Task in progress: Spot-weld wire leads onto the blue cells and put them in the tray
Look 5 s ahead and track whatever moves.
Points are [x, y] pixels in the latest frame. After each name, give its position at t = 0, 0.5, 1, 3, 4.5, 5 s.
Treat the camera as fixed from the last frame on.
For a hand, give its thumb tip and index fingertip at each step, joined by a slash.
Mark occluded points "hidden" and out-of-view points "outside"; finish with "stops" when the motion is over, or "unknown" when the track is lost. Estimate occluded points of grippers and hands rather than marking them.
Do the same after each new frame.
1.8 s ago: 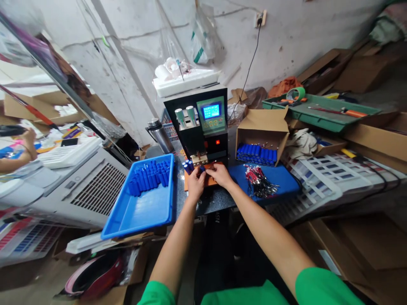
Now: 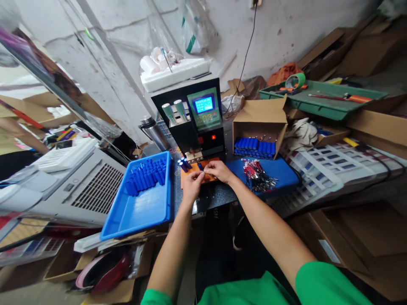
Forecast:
blue cylindrical cell: [200, 167] [201, 167] [195, 172] [198, 169] [198, 169] [213, 161]
left hand: [205, 171]/[205, 173] [206, 178]/[206, 168] [202, 172]/[201, 168] [202, 169]/[203, 167] [203, 170]/[204, 166] [205, 169]/[202, 163]
right hand: [204, 170]/[206, 171] [207, 164]/[210, 168] [208, 162]/[212, 167] [199, 161]/[201, 164] [204, 166]/[204, 162] [211, 161]/[211, 158]

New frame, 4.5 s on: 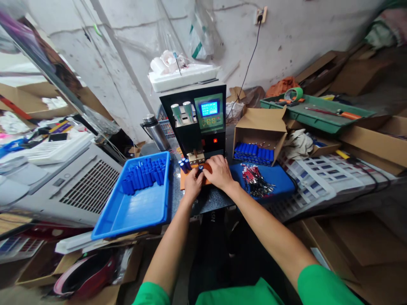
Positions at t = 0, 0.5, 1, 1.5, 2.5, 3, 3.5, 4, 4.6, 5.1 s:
blue cylindrical cell: [199, 171] [214, 164] [256, 149] hidden hidden hidden hidden hidden hidden hidden
red and black wire lead: hidden hidden hidden hidden [254, 152] [248, 149] [214, 172] [205, 175] [210, 174] [211, 175]
left hand: [203, 172]/[204, 169] [205, 171]/[203, 166] [205, 170]/[203, 167] [205, 170]/[204, 167] [205, 171]/[204, 168] [206, 171]/[205, 168] [215, 179]/[216, 178] [204, 182]/[206, 184] [188, 174]/[184, 176] [186, 169]/[182, 172]
right hand: [205, 168]/[205, 165] [213, 164]/[212, 161] [254, 149]/[252, 147] [255, 149]/[253, 145] [250, 146]/[251, 149] [246, 142]/[247, 145] [214, 162]/[214, 163] [206, 171]/[206, 173] [206, 178]/[208, 181] [207, 178]/[208, 181]

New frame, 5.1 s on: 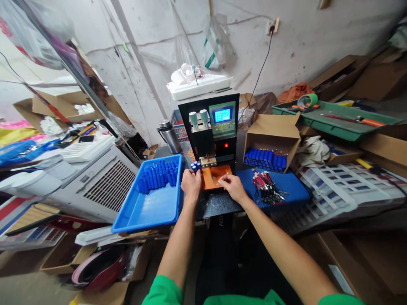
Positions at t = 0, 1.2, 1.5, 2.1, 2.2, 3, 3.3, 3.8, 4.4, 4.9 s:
blue cylindrical cell: [195, 169] [208, 172] [209, 172] [209, 172] [209, 172] [209, 172] [209, 172] [209, 172] [213, 171] [213, 171]
red and black wire lead: [223, 177] [217, 166] [216, 165] [215, 166] [215, 166] [215, 167] [215, 169] [217, 169] [218, 171] [216, 175]
left hand: [198, 171]/[194, 173] [214, 173]/[213, 169] [214, 173]/[213, 169] [214, 173]/[213, 167] [214, 173]/[213, 167] [214, 173]/[213, 168] [213, 173]/[212, 169] [212, 173]/[211, 168] [212, 182]/[213, 182] [217, 177]/[217, 179]
right hand: [219, 180]/[220, 183] [217, 165]/[217, 167] [214, 165]/[214, 168] [213, 165]/[213, 169] [213, 165]/[214, 169] [214, 167]/[214, 168] [216, 171]/[217, 174] [218, 170]/[222, 176] [218, 170]/[222, 175] [216, 176]/[217, 177]

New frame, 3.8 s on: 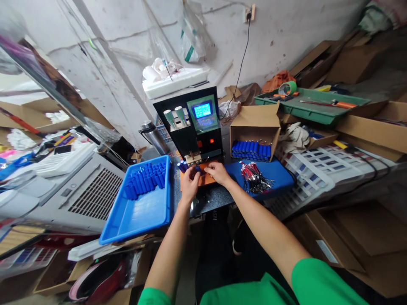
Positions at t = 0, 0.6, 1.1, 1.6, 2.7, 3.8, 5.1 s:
left hand: [199, 172]/[197, 167] [200, 181]/[201, 181] [204, 176]/[205, 177] [201, 178]/[201, 177] [204, 171]/[202, 173] [200, 172]/[201, 169] [200, 172]/[201, 170]
right hand: [205, 168]/[209, 174] [204, 168]/[209, 173] [202, 175]/[204, 176] [204, 171]/[206, 173] [208, 165]/[209, 170] [200, 164]/[203, 167] [197, 165]/[200, 167]

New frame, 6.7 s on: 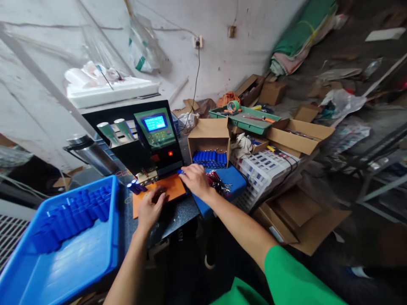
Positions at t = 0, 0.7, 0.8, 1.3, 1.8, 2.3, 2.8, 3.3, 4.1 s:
blue cylindrical cell: [181, 172] [222, 157] [222, 155] hidden hidden hidden hidden hidden hidden
red and black wire lead: hidden hidden hidden hidden [205, 175] [210, 167] [203, 162] [175, 195] [169, 201]
left hand: [164, 193]/[162, 188] [165, 192]/[164, 189] [165, 192]/[164, 189] [165, 194]/[165, 190] [165, 194]/[165, 190] [165, 195]/[165, 190] [165, 194]/[165, 190] [174, 203]/[177, 200] [169, 208]/[167, 212]
right hand: [181, 174]/[181, 169] [217, 159]/[215, 158] [218, 159]/[215, 158] [207, 168]/[205, 169] [203, 173]/[204, 172] [206, 164]/[209, 166] [201, 157]/[205, 160] [172, 187]/[175, 187] [166, 208]/[167, 206]

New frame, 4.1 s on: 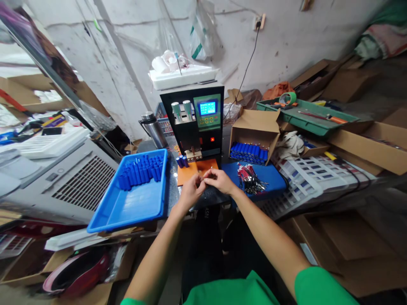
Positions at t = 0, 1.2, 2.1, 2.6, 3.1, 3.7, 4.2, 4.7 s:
blue cylindrical cell: [180, 162] [192, 167] [193, 168] [193, 168] [193, 167] [193, 168] [198, 167] [198, 167]
red and black wire lead: [207, 175] [210, 168] [202, 161] [201, 161] [201, 161] [201, 165] [203, 167] [201, 171]
left hand: [206, 181]/[203, 184] [198, 167]/[197, 164] [198, 168]/[198, 164] [198, 168]/[198, 163] [198, 168]/[198, 162] [198, 168]/[197, 163] [194, 176]/[196, 173] [200, 173]/[200, 176]
right hand: [205, 179]/[205, 178] [206, 165]/[208, 167] [197, 161]/[198, 163] [197, 160]/[197, 163] [197, 160]/[197, 163] [201, 166]/[203, 170] [204, 164]/[208, 171] [201, 169]/[203, 172]

